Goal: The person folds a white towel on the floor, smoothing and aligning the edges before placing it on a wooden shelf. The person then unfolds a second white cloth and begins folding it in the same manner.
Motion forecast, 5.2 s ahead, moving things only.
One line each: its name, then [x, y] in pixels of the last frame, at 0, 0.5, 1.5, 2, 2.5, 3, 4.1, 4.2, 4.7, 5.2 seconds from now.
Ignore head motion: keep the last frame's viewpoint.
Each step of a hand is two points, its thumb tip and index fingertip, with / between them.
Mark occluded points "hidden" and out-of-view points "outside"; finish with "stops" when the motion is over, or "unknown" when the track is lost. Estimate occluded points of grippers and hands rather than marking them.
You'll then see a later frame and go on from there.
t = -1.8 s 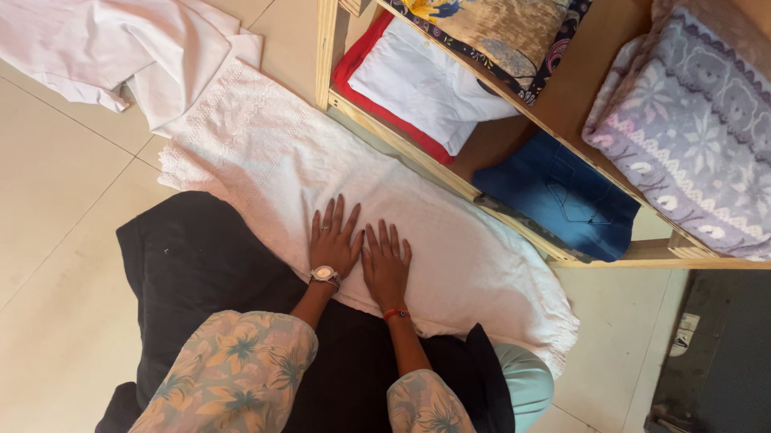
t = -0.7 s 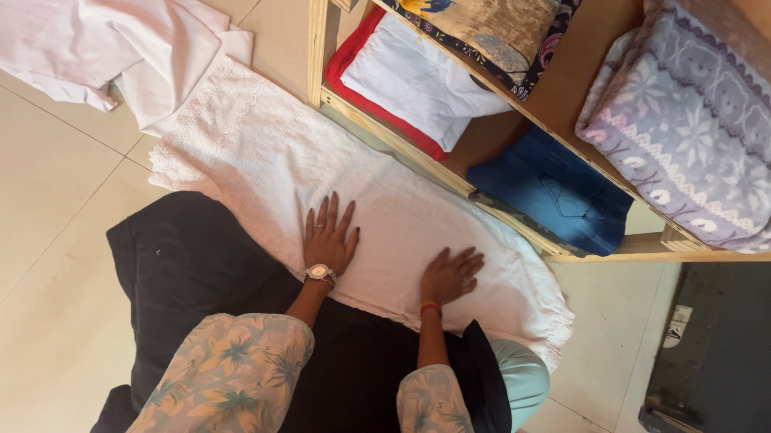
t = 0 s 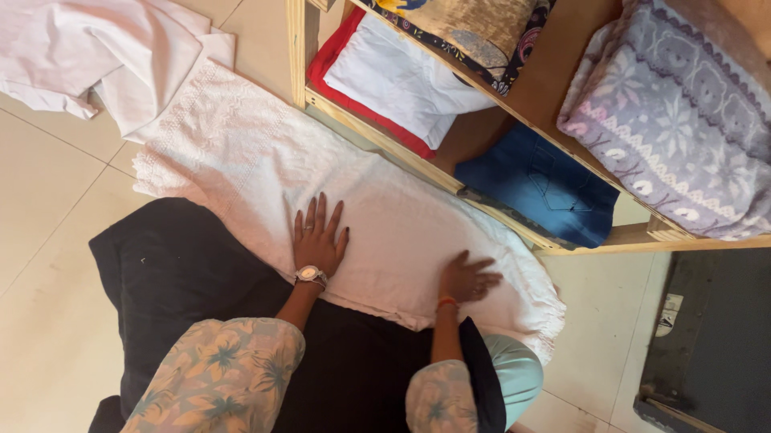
right hand: [467, 247]/[499, 257] [501, 252]/[539, 272] [387, 290]/[414, 235] [391, 255]/[440, 225] [348, 270]/[366, 228] [407, 235]/[426, 215] [457, 227]/[481, 220] [473, 234]/[499, 234] [350, 229]/[365, 204] [367, 228]/[386, 205]

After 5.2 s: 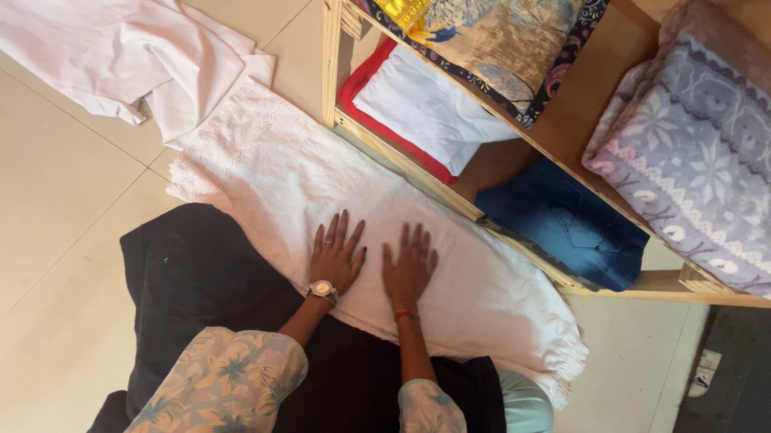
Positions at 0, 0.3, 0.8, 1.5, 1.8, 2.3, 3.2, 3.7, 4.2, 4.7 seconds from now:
white lace-edged towel: [370, 232] [370, 232] [370, 232] [370, 232] [370, 232] [371, 240] [428, 271] stops
left hand: [364, 249]/[362, 219] [364, 251]/[362, 221] [371, 266]/[380, 237] [277, 173]/[245, 150] [231, 165]/[181, 144] [234, 170]/[220, 159] [340, 300]/[345, 283] [351, 293]/[352, 285] [367, 299]/[371, 265] [357, 271]/[354, 250]
right hand: [386, 245]/[407, 223] [455, 255]/[483, 247] [366, 262]/[376, 233] [370, 261]/[377, 238] [371, 260]/[378, 236] [372, 264]/[379, 239] [378, 293]/[408, 279] [383, 284]/[391, 274] [368, 293]/[380, 262] [377, 293]/[385, 264]

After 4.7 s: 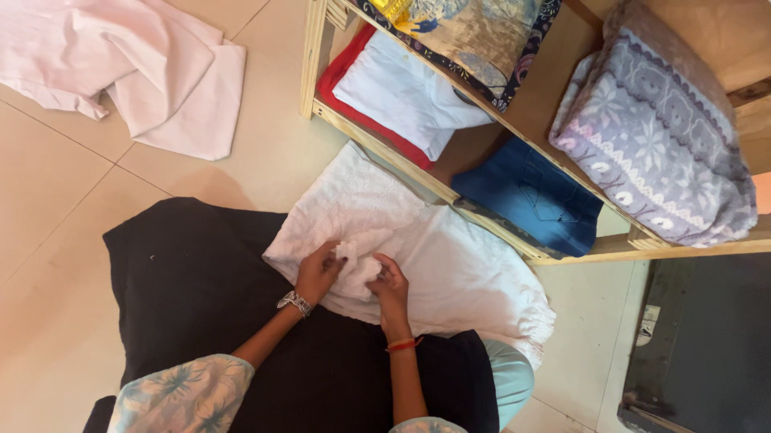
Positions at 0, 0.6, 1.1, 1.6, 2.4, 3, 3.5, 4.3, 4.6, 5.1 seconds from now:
left hand: [343, 263]/[339, 243] [351, 267]/[346, 243] [349, 273]/[350, 246] [360, 281]/[353, 242] [310, 239]/[315, 235] [341, 252]/[345, 241] [354, 266]/[360, 251] [329, 245]/[328, 232] [354, 267]/[345, 233] [334, 249]/[335, 231]
right hand: [366, 282]/[371, 254] [358, 272]/[356, 260] [390, 258]/[350, 263] [383, 260]/[375, 250] [366, 265]/[368, 250] [347, 279]/[348, 261] [352, 274]/[347, 275] [375, 263]/[369, 257] [368, 269]/[374, 249] [385, 261]/[384, 248]

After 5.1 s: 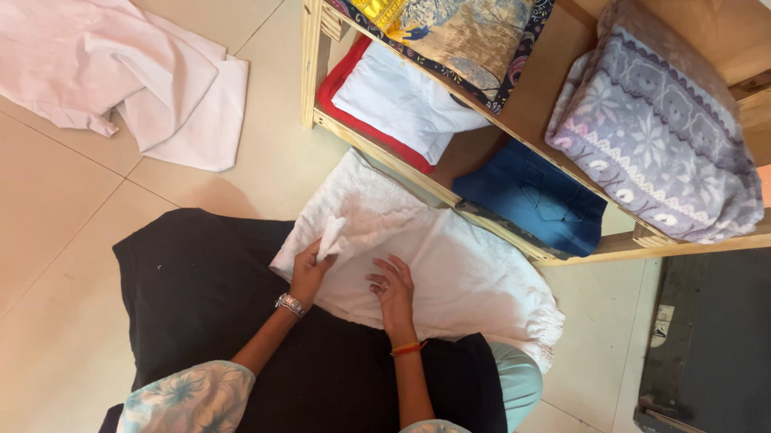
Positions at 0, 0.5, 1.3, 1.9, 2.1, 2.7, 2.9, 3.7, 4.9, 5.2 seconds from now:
white lace-edged towel: [413, 261] [416, 261] [424, 268] [394, 247] [394, 247] [405, 250] [407, 248] [411, 255] stops
left hand: [337, 257]/[338, 239] [363, 309]/[385, 283] [372, 295]/[367, 277] [321, 250]/[314, 237] [329, 262]/[322, 247] [345, 275]/[341, 257] [345, 272]/[341, 255] [350, 287]/[348, 268] [327, 269]/[299, 252] [328, 246]/[317, 239]
right hand: [387, 267]/[387, 255] [395, 261]/[396, 253] [416, 282]/[416, 261] [386, 271]/[386, 250] [393, 270]/[394, 256] [440, 282]/[442, 274] [452, 286]/[460, 271] [472, 296]/[479, 286] [382, 284]/[396, 275] [383, 278]/[395, 263]

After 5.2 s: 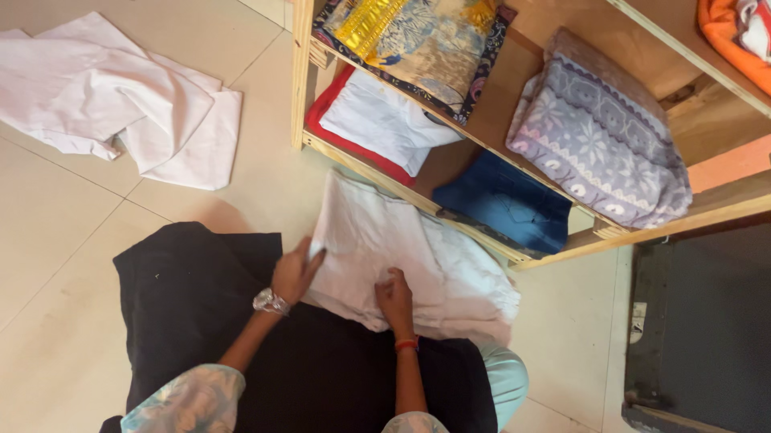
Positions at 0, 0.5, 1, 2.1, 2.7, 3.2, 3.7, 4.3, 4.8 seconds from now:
white lace-edged towel: [402, 265] [362, 252] [364, 251] [359, 250] [358, 252] [359, 250] [358, 249] [357, 251] [358, 255]
left hand: [323, 255]/[312, 249] [282, 257]/[282, 239] [361, 309]/[357, 276] [329, 275]/[335, 270] [351, 324]/[358, 298] [352, 321]/[359, 308] [341, 324]/[359, 305] [342, 323]/[359, 304] [344, 312]/[356, 301]
right hand: [376, 285]/[386, 271] [355, 291]/[356, 282] [379, 287]/[397, 272] [336, 267]/[340, 246] [405, 268]/[429, 257] [390, 301]/[411, 279] [365, 295]/[366, 280] [429, 289]/[429, 288] [413, 327]/[408, 329]

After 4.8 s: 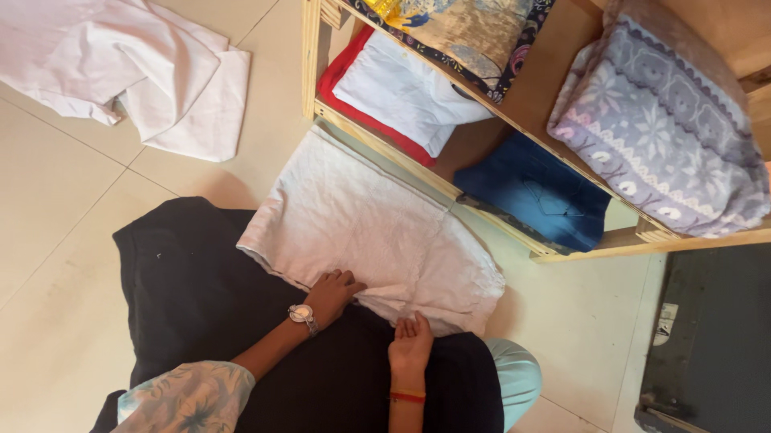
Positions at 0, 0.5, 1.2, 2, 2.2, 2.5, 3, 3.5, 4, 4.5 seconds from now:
white lace-edged towel: [367, 237] [367, 237] [367, 235] [333, 225] [332, 226] [332, 224] [333, 222] [334, 224] [333, 222] [340, 221]
left hand: [351, 298]/[364, 286] [348, 292]/[368, 278] [359, 295]/[369, 285] [284, 239]/[312, 239] [288, 233]/[314, 230] [332, 253]/[331, 251] [291, 232]/[293, 231] [308, 239]/[299, 236] [299, 223]/[268, 213] [301, 217]/[283, 233]
right hand: [421, 314]/[415, 315] [414, 295]/[404, 299] [447, 277]/[439, 267] [324, 286]/[331, 254] [325, 289]/[328, 253] [326, 285]/[322, 257] [306, 295]/[301, 262] [319, 290]/[319, 260] [318, 295]/[320, 266] [325, 303]/[321, 278]

